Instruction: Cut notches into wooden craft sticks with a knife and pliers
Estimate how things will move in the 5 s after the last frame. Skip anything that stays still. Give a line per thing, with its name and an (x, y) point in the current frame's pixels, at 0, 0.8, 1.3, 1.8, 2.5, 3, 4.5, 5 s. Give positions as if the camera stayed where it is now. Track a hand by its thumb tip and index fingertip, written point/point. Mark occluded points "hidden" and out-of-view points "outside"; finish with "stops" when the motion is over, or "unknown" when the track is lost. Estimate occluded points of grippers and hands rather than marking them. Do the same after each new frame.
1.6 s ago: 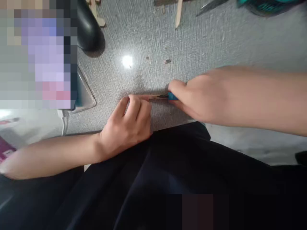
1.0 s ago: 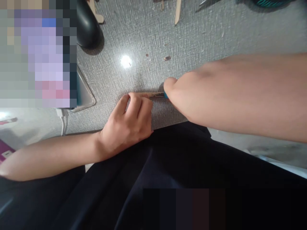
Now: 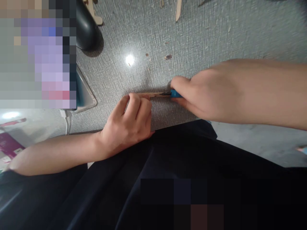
wooden craft stick: (151, 95) (151, 95) (150, 95) (152, 95) (157, 93) (160, 86) (161, 86) (159, 84)
blue utility knife: (177, 94) (172, 96) (171, 95) (180, 92) (179, 84) (189, 90) (180, 88) (183, 90)
left hand: (147, 117)/(152, 104) (152, 120)/(153, 108) (149, 118)/(151, 107) (148, 119)/(151, 106) (156, 119)/(155, 105) (158, 126)/(160, 91) (151, 121)/(163, 91) (153, 124)/(158, 92)
right hand: (177, 99)/(182, 99) (166, 96)/(172, 103) (163, 90)/(171, 100) (177, 98)/(185, 96) (165, 92)/(165, 86) (180, 95)/(185, 97) (177, 93)/(186, 102) (175, 94)/(177, 98)

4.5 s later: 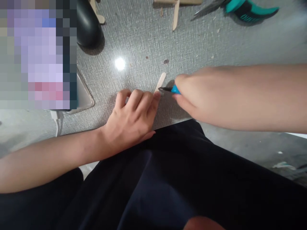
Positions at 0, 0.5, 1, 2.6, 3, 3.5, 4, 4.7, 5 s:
blue utility knife: (176, 90) (178, 92) (176, 92) (176, 90) (183, 88) (178, 93) (177, 92) (178, 92) (178, 95)
left hand: (148, 122)/(160, 92) (151, 124)/(156, 93) (151, 125)/(156, 93) (149, 118)/(156, 95) (152, 121)/(154, 93) (153, 122)/(155, 92) (150, 123)/(155, 94) (150, 117)/(150, 106) (151, 118)/(150, 101)
right hand: (173, 95)/(181, 103) (171, 95)/(172, 100) (171, 97)/(172, 101) (175, 94)/(183, 98) (176, 94)/(180, 101) (172, 97)/(173, 100) (175, 96)/(176, 100) (176, 96)/(175, 99) (175, 99)/(174, 101)

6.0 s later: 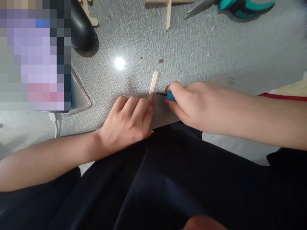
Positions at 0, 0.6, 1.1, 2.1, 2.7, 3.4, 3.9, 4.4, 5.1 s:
wooden craft stick: (152, 89) (152, 88) (152, 88) (148, 87) (148, 88) (147, 87) (149, 81) (121, 51) (179, 51)
blue utility knife: (171, 96) (169, 95) (169, 95) (168, 95) (167, 94) (162, 93) (172, 90) (183, 73) (183, 33)
left hand: (151, 119)/(148, 104) (151, 120)/(153, 103) (149, 119)/(155, 100) (151, 121)/(152, 103) (146, 120)/(154, 103) (154, 122)/(150, 105) (150, 103)/(147, 103) (127, 73)/(121, 75) (215, 64)/(156, 83)
right hand: (167, 101)/(170, 100) (184, 103)/(176, 102) unknown

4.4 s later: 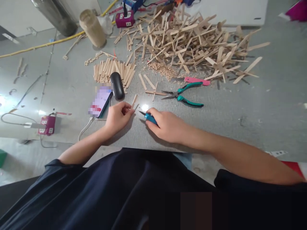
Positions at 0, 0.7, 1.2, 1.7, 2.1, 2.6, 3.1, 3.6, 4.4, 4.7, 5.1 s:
wooden craft stick: (133, 103) (147, 111) (144, 107) (143, 105) (143, 107) (144, 109) (140, 105) (140, 108) stops
blue utility knife: (151, 119) (158, 106) (149, 110) stops
teal and black needle-nose pliers: (179, 95) (179, 95) (183, 95) (192, 83) (176, 85) (178, 91) (172, 96) (166, 110) (165, 112) stops
left hand: (133, 112)/(130, 112) (150, 117)/(142, 119) (146, 112)/(140, 116) (145, 110)/(138, 115) (146, 110)/(140, 117) (146, 114)/(141, 119) (143, 109)/(136, 115) (143, 111)/(135, 116) (144, 113)/(137, 117) (144, 112)/(140, 117) (142, 112)/(139, 118)
right hand: (147, 121)/(147, 118) (157, 108)/(159, 103) (183, 103)/(178, 93) (192, 88)/(188, 86) (179, 88)/(179, 88) (172, 95)/(176, 99) (165, 100)/(168, 102) (164, 112)/(165, 112) (163, 114)/(166, 115) (162, 116)/(167, 117) (164, 116)/(164, 116)

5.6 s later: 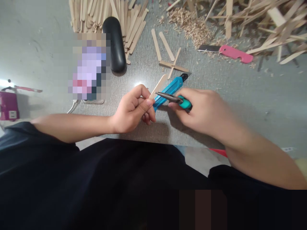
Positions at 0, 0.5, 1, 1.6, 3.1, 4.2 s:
wooden craft stick: (155, 91) (154, 89) (154, 96) (154, 91) (150, 83) (155, 86)
teal and black needle-nose pliers: (182, 102) (181, 98) (181, 103) (181, 95) (190, 90) (182, 97)
left hand: (162, 100)/(147, 103) (161, 96)/(147, 102) (164, 104)/(150, 106) (163, 99)/(151, 105) (156, 86)/(143, 97) (161, 91)/(145, 99)
right hand: (172, 106)/(181, 108) (173, 101)/(175, 104) (170, 105)/(176, 108) (174, 96)/(171, 96) (180, 95)/(180, 93) (169, 101)/(177, 105)

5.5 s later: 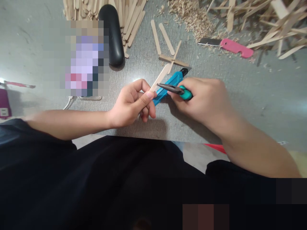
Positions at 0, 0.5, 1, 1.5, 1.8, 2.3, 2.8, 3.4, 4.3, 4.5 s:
wooden craft stick: (157, 83) (157, 85) (156, 82) (158, 85) (158, 86) (156, 87) (144, 65) (153, 71) (154, 76) (155, 78)
teal and black needle-nose pliers: (183, 93) (183, 97) (183, 88) (187, 87) (184, 87) (183, 104) (185, 97) (186, 83) (183, 90) (182, 91)
left hand: (166, 90)/(148, 97) (163, 91)/(148, 95) (164, 85)/(148, 95) (167, 91)/(150, 99) (166, 92)/(152, 102) (165, 90)/(147, 96) (150, 67)/(141, 85) (156, 72)/(155, 83) (159, 78)/(155, 91) (160, 80)/(157, 92)
right hand: (170, 95)/(180, 98) (166, 99)/(177, 104) (176, 93)/(179, 89) (180, 89)/(181, 87) (176, 88)/(176, 86) (165, 115)/(175, 117) (172, 102)/(171, 102) (185, 87)/(181, 76) (173, 94)/(177, 95) (172, 96)/(176, 98)

